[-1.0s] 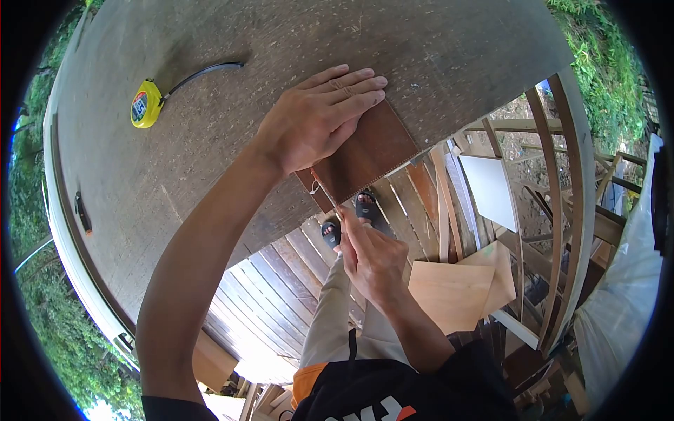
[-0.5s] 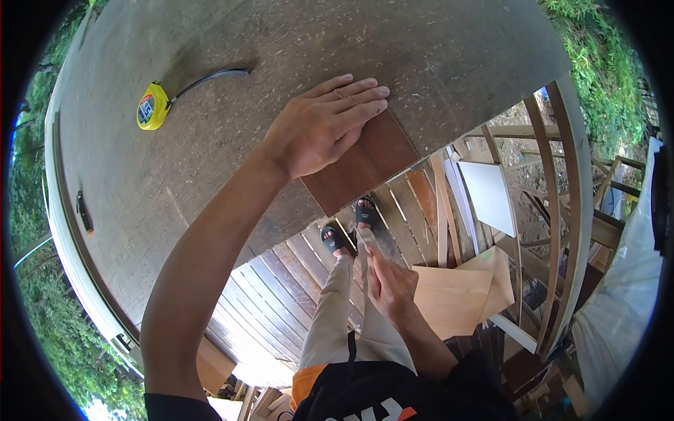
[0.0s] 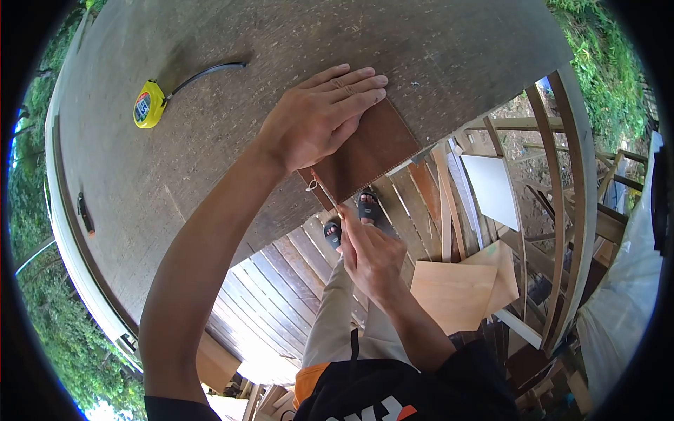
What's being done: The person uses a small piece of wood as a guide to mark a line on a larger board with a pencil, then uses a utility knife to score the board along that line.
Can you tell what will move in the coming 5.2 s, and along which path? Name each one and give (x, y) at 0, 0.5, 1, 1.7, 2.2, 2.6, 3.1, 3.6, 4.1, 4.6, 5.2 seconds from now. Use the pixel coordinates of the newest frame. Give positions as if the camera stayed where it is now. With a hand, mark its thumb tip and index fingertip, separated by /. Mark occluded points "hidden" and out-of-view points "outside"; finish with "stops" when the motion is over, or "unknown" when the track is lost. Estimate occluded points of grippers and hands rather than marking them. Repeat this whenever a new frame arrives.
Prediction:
thin scoring tool with string loop: (327, 194) (327, 193) (336, 223) (329, 199) (328, 205) (326, 193) (339, 217) (322, 202) (324, 193) (347, 241) (323, 199)
right hand: (343, 228)/(343, 204) (345, 228)/(344, 202) (349, 250)/(348, 227) (351, 237)/(348, 212) (343, 241)/(344, 214) (339, 231)/(342, 205) (354, 246)/(352, 224) (337, 238)/(338, 210) (336, 231)/(338, 206) (359, 270)/(360, 250) (340, 239)/(341, 210)

